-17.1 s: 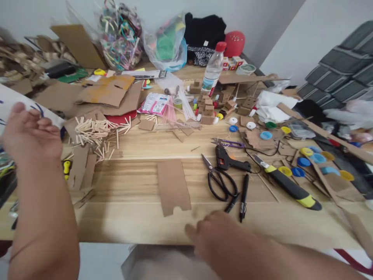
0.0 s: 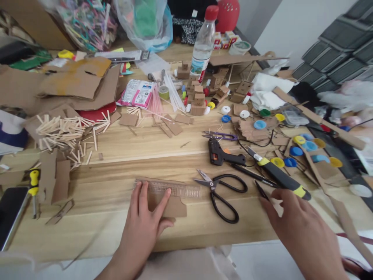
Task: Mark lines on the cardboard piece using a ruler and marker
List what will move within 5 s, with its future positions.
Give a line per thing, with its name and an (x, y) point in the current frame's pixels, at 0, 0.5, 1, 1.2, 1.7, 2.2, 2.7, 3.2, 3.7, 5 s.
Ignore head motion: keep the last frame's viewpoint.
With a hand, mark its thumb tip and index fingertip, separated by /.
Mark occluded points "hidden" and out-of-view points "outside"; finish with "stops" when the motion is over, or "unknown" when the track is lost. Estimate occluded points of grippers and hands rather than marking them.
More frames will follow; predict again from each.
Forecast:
notched brown cardboard piece: (161, 199) (163, 200) (164, 200) (164, 200) (164, 200) (164, 199) (165, 198) (159, 199) (153, 195) (149, 207)
clear plastic ruler: (168, 189) (171, 189) (168, 188) (168, 188) (168, 189) (166, 189) (167, 187) (176, 182) (175, 182) (120, 186)
black marker pen: (273, 205) (277, 210) (205, 190) (204, 190) (201, 189) (213, 205) (197, 214) (214, 213) (212, 216) (187, 222)
left hand: (169, 215)/(170, 190) (175, 220)/(170, 187) (178, 221)/(170, 186) (177, 221)/(170, 186) (178, 223)/(170, 186) (178, 222)/(170, 185) (174, 216)/(167, 187) (166, 231)/(162, 208) (154, 217)/(156, 203) (116, 202)/(120, 168)
right hand: (264, 192)/(268, 199) (254, 203)/(231, 189) (176, 175)/(185, 183) (180, 175)/(189, 187) (179, 176)/(189, 188) (191, 176)/(188, 185) (186, 196)/(185, 202) (194, 195)/(201, 196) (196, 195)/(199, 201) (160, 208)/(173, 205)

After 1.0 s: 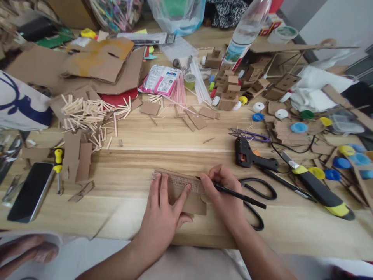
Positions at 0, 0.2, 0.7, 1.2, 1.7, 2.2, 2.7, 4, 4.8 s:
notched brown cardboard piece: (181, 194) (181, 195) (181, 195) (181, 194) (182, 193) (176, 193) (170, 189) (165, 200) (165, 200)
clear plastic ruler: (186, 184) (186, 184) (185, 184) (186, 185) (186, 183) (198, 179) (197, 179) (147, 176) (135, 181)
black marker pen: (234, 193) (232, 192) (228, 191) (246, 211) (221, 215) (245, 217) (240, 220) (216, 222) (185, 203)
left hand: (193, 218)/(192, 183) (192, 218)/(191, 182) (193, 219)/(191, 182) (193, 218)/(191, 182) (189, 212)/(187, 183) (182, 226)/(178, 203) (172, 211)/(174, 197) (143, 192)/(146, 158) (147, 180)/(151, 169)
right hand: (200, 172)/(209, 182) (204, 173)/(214, 187) (202, 173)/(212, 187) (220, 175)/(212, 184) (209, 195)/(207, 201) (221, 196)/(228, 198) (221, 196)/(225, 203) (184, 204)/(196, 203) (170, 190)/(170, 195)

